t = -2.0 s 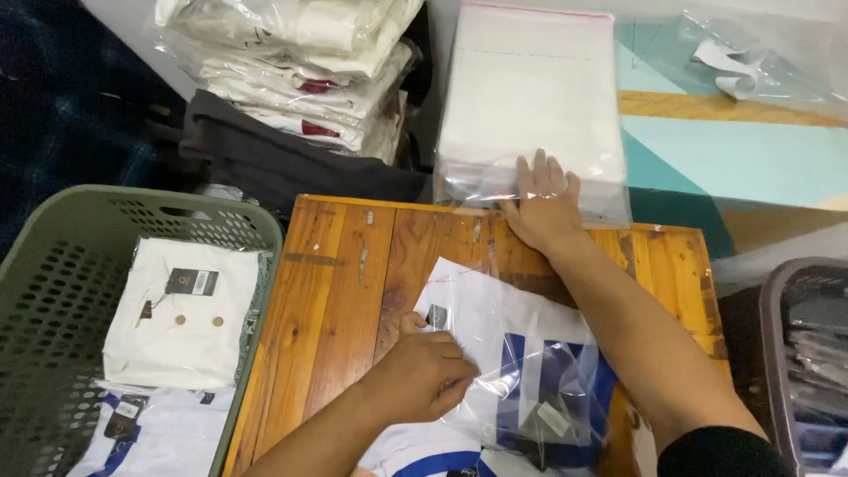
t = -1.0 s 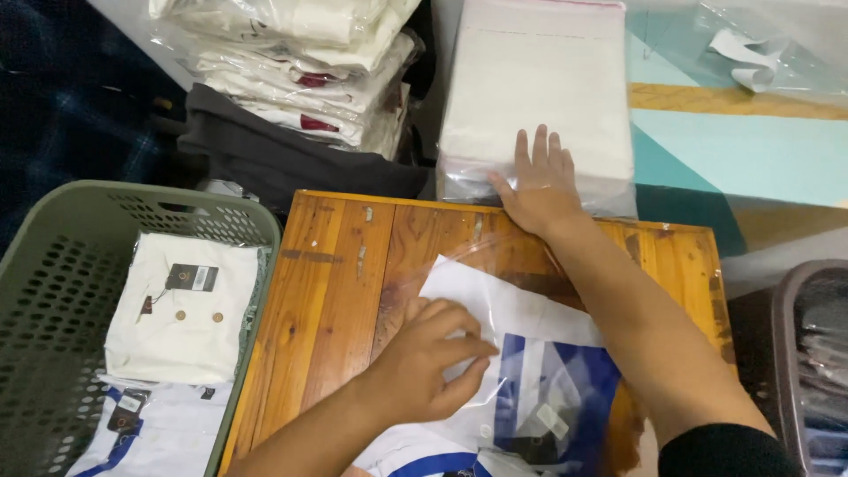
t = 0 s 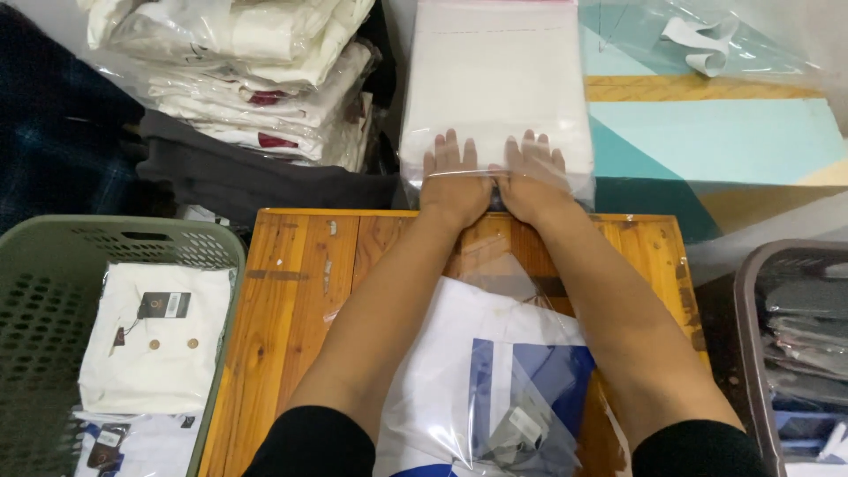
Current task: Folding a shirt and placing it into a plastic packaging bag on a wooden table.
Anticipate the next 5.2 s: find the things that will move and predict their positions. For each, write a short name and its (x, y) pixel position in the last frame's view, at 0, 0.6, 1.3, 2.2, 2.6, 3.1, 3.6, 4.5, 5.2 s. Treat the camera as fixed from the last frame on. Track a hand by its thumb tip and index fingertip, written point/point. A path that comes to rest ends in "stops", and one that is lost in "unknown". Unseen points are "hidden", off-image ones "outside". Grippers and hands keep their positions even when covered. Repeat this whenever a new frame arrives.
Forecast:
clear plastic packaging bag: (484, 368) (484, 368) (486, 393) (445, 406) (389, 350) (442, 368) (514, 392) (483, 391) (462, 294)
left hand: (489, 171)/(469, 143) (489, 191)/(467, 155) (435, 381)/(426, 328) (361, 345)/(351, 334) (262, 344)/(259, 349) outside outside (381, 357)/(441, 387) (379, 292)/(385, 284)
right hand: (494, 169)/(512, 141) (496, 181)/(514, 151) (551, 395)/(580, 351) (550, 396)/(549, 383) (569, 237)/(566, 228) (511, 339)/(512, 349) (667, 339)/(576, 306) (594, 303)/(569, 236) (536, 301)/(563, 249)

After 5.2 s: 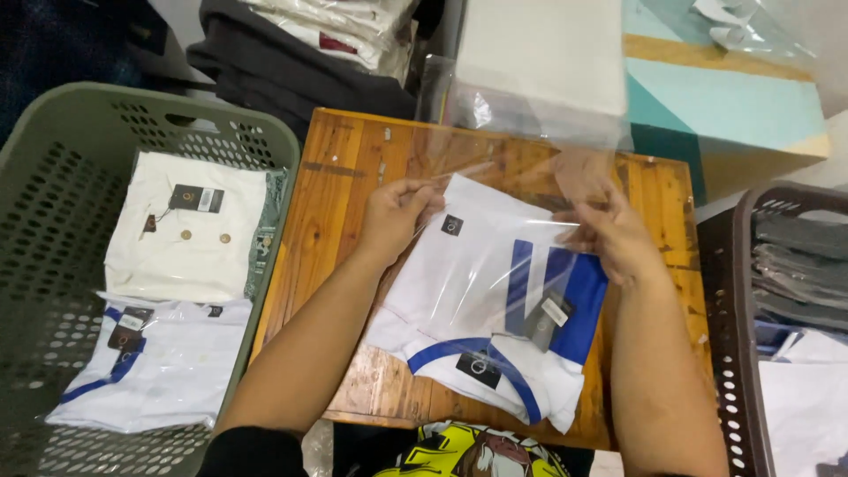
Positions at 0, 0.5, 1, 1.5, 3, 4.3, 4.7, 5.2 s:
white and blue shirt: (488, 299) (488, 299) (488, 299) (488, 299) (488, 298) (522, 320) (534, 307) (527, 305)
clear plastic packaging bag: (517, 192) (495, 208) (526, 185) (518, 176) (477, 156) (452, 139) (443, 141) (458, 154)
left hand: (436, 189)/(440, 184) (427, 187)/(422, 185) (456, 248)/(423, 188) (437, 213)/(424, 167) (410, 195)/(381, 153) (392, 187)/(354, 150) (386, 182)/(346, 147) (411, 212)/(390, 164)
right hand: (578, 205)/(599, 171) (568, 247)/(605, 194) (582, 230)/(617, 189) (575, 235)/(590, 200) (533, 234)/(565, 187) (474, 376)/(459, 308) (475, 293)/(501, 248) (583, 265)/(632, 248)

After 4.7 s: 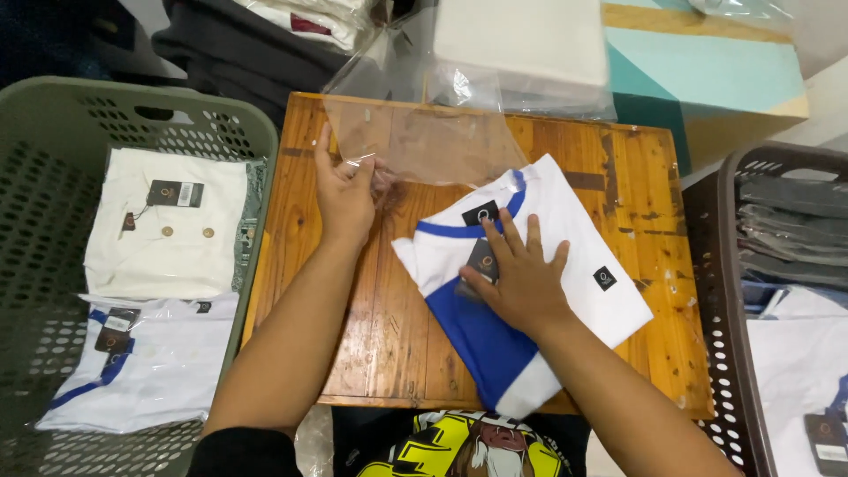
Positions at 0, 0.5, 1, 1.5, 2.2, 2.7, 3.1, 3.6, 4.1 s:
white and blue shirt: (522, 281) (515, 280) (513, 274) (499, 274) (507, 261) (517, 253) (501, 265) (510, 261) (511, 256)
clear plastic packaging bag: (421, 117) (437, 128) (451, 125) (463, 128) (433, 101) (437, 93) (418, 98) (444, 98) (439, 105)
left hand: (365, 162)/(321, 128) (392, 191)/(367, 143) (408, 195)/(391, 143) (407, 178)/(399, 131) (403, 199)/(394, 114) (446, 208)/(414, 147) (423, 189)/(407, 122) (433, 205)/(417, 139) (400, 215)/(404, 142)
right hand: (461, 270)/(485, 223) (569, 236)/(617, 216) (551, 241)/(578, 201) (512, 217)/(529, 212) (555, 194)/(559, 175) (558, 180)/(579, 170) (495, 211)/(483, 182) (514, 203)/(501, 189) (532, 199)/(561, 152)

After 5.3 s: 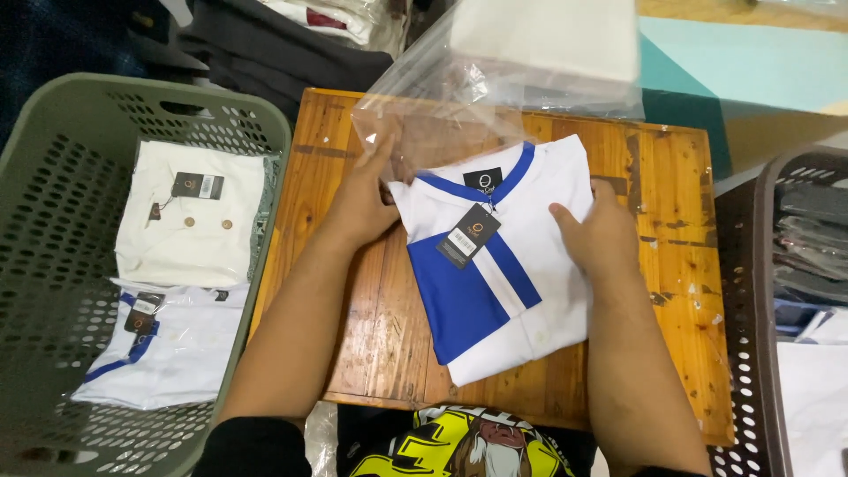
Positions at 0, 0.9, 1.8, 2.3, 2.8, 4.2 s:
white and blue shirt: (497, 257) (550, 291) (552, 294) (549, 294) (546, 294) (537, 273)
clear plastic packaging bag: (437, 113) (497, 152) (494, 158) (494, 158) (494, 158) hidden
left hand: (407, 205)/(398, 126) (423, 226)/(428, 204) (477, 258)/(463, 225) (459, 291)/(464, 265) (431, 244)/(459, 246) (456, 250)/(482, 248)
right hand: (557, 205)/(594, 188) (603, 248)/(610, 211) (561, 242)/(565, 226) (602, 217)/(631, 187) (594, 221)/(620, 218) (578, 211)/(586, 201)

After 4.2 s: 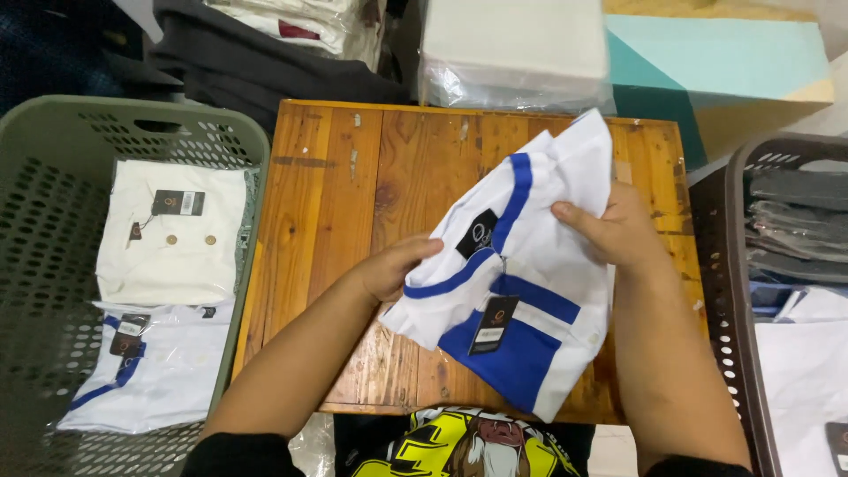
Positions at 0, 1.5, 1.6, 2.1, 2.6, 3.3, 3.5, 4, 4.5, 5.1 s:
white and blue shirt: (519, 272) (516, 235) (532, 238) (545, 233) (602, 217) (549, 236) (549, 236) (521, 244) (497, 248) (489, 229)
clear plastic packaging bag: hidden (464, 257) (468, 254) (480, 237) (500, 224) (437, 223) (423, 221) (413, 125) stops
left hand: (439, 254)/(464, 250) (457, 279)/(458, 204) (446, 268)/(453, 202) (462, 269)/(463, 235) (467, 227)/(462, 227) (426, 258)/(411, 205) (404, 233)/(368, 195) (471, 225)/(464, 226) (432, 238)/(431, 235) (370, 224)/(399, 197)
right hand: (554, 209)/(561, 199) (531, 242)/(522, 213) (548, 242)/(543, 208) (571, 236)/(563, 214) (624, 232)/(618, 184) (543, 244)/(538, 210) (535, 246)/(533, 212) (473, 235)/(474, 217) (440, 269)/(480, 240) (559, 231)/(567, 194)

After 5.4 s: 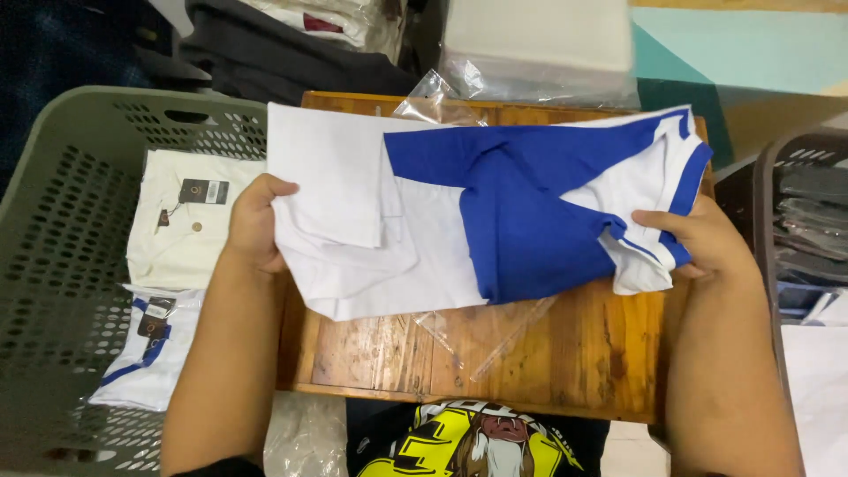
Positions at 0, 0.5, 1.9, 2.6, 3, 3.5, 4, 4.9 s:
white and blue shirt: (480, 212) (486, 220) (503, 209) (500, 217) (503, 217) (504, 219) (506, 214) (511, 214)
left hand: (290, 191)/(316, 170) (292, 186)/(296, 176) (493, 278)/(486, 282) (522, 323)/(502, 311) (650, 283)/(671, 254) (654, 279)/(658, 266) (670, 272)/(665, 266) (629, 200)/(635, 170)
right hand: (634, 218)/(642, 201) (660, 226)/(674, 208) (688, 217)/(699, 196) (697, 293)/(698, 264) (682, 301)/(725, 275) (665, 299)/(693, 294) (703, 300)/(700, 288) (673, 263)/(704, 261)

